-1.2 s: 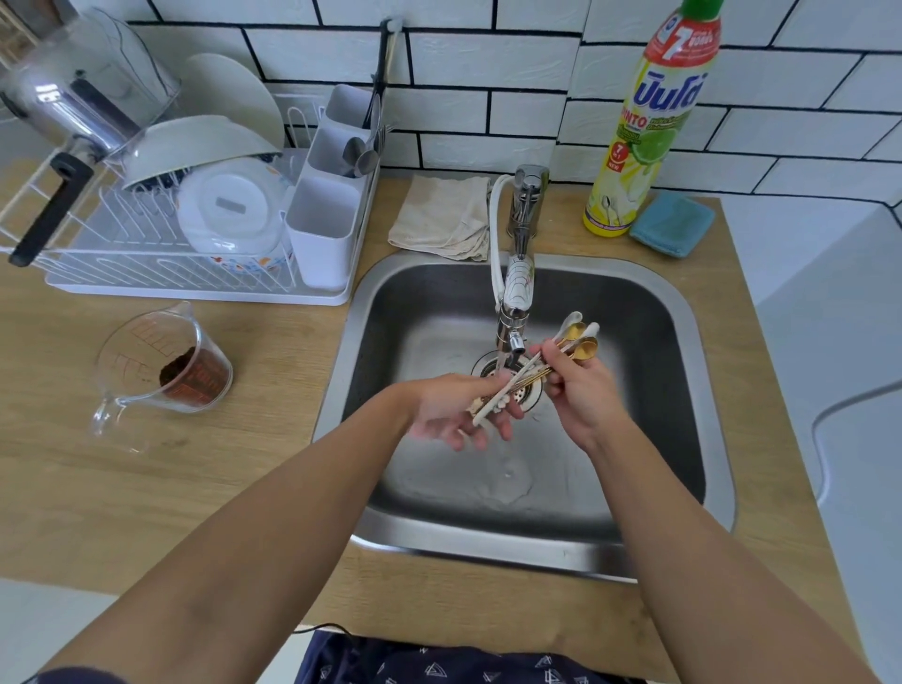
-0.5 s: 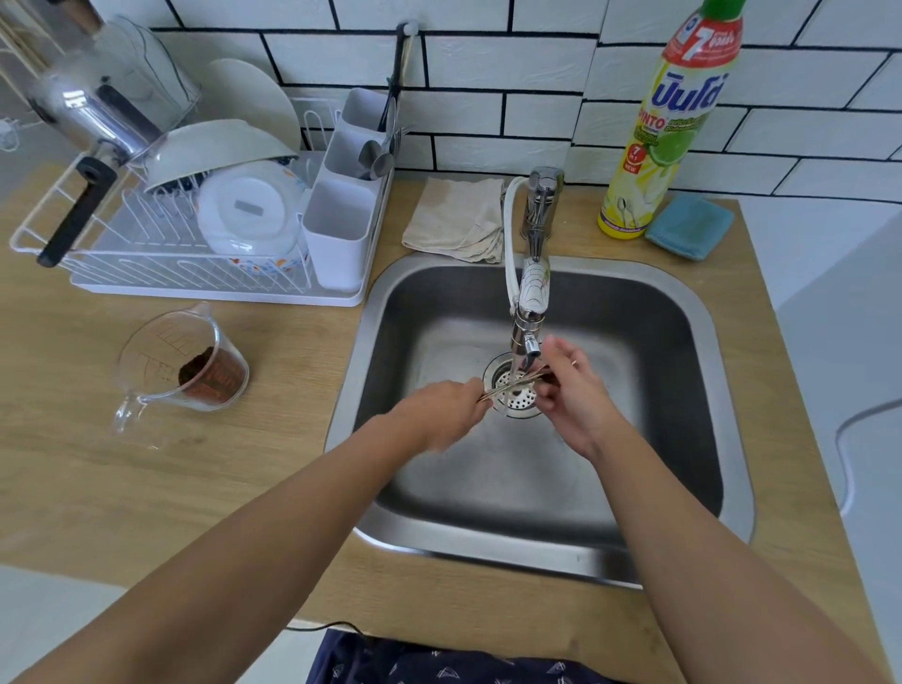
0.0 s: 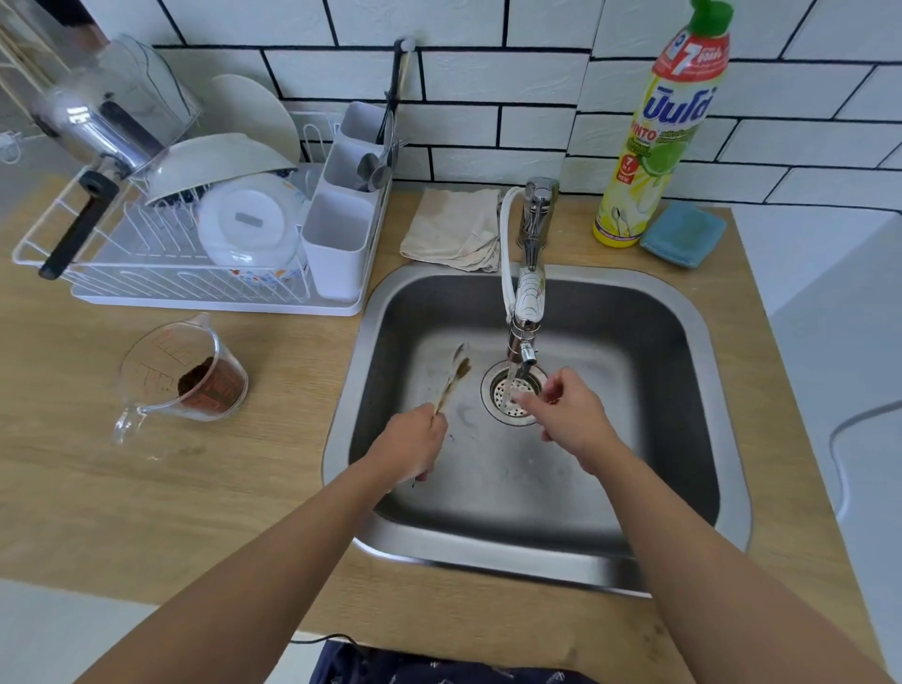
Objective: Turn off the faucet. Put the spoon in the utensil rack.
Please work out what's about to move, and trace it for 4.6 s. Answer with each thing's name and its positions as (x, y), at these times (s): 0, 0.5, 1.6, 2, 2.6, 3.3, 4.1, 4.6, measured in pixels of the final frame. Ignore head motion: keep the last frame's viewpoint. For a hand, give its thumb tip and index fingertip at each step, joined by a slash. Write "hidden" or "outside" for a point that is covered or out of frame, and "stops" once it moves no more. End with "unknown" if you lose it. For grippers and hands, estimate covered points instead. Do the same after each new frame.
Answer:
bunch of gold and silver spoons: (443, 399) (440, 384) (443, 388) (421, 334) (429, 395) (421, 370) (535, 413) (571, 388)
left hand: (438, 416)/(436, 434) (446, 423)/(436, 422) (440, 403)/(437, 422) (424, 362)/(419, 372) (427, 427)/(421, 421) (412, 388)/(405, 397) (538, 436)/(530, 462) (485, 375)/(528, 424)
right hand: (520, 395)/(539, 400) (558, 419)/(568, 416) (570, 275)/(567, 257) (641, 348)/(661, 359) (577, 431)/(586, 413) (592, 407)/(596, 400) (527, 382)/(516, 402) (570, 357)/(554, 375)

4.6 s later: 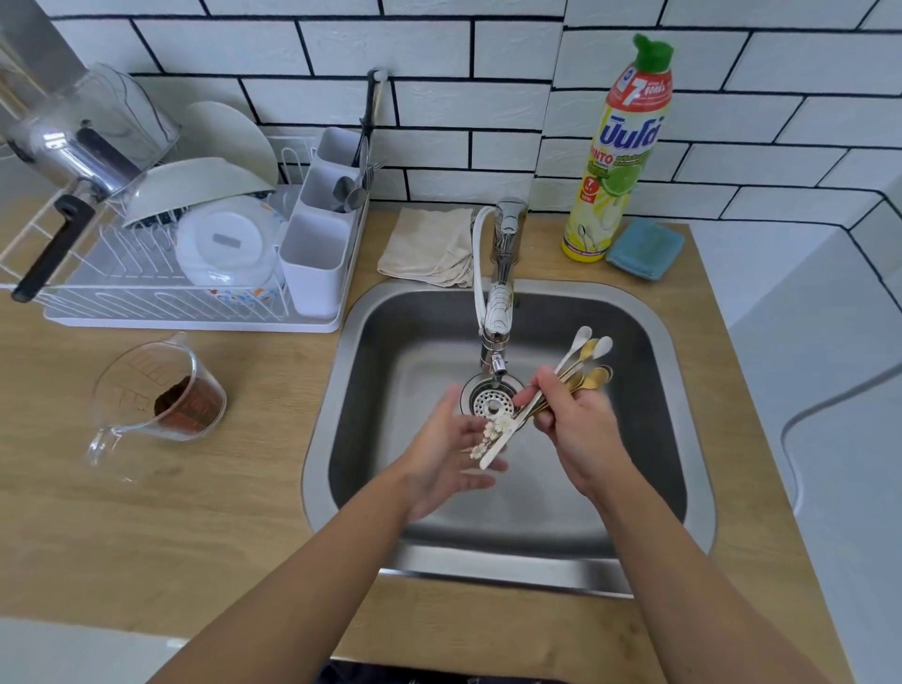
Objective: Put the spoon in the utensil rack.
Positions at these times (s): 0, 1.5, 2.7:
bunch of gold and silver spoons: (541, 396) (454, 152) (346, 230)
left hand: (460, 387)/(503, 433) (221, 195)/(292, 204) (242, 164)/(284, 179)
right hand: (540, 367)/(524, 385) (420, 123)/(388, 160) (295, 249)/(339, 228)

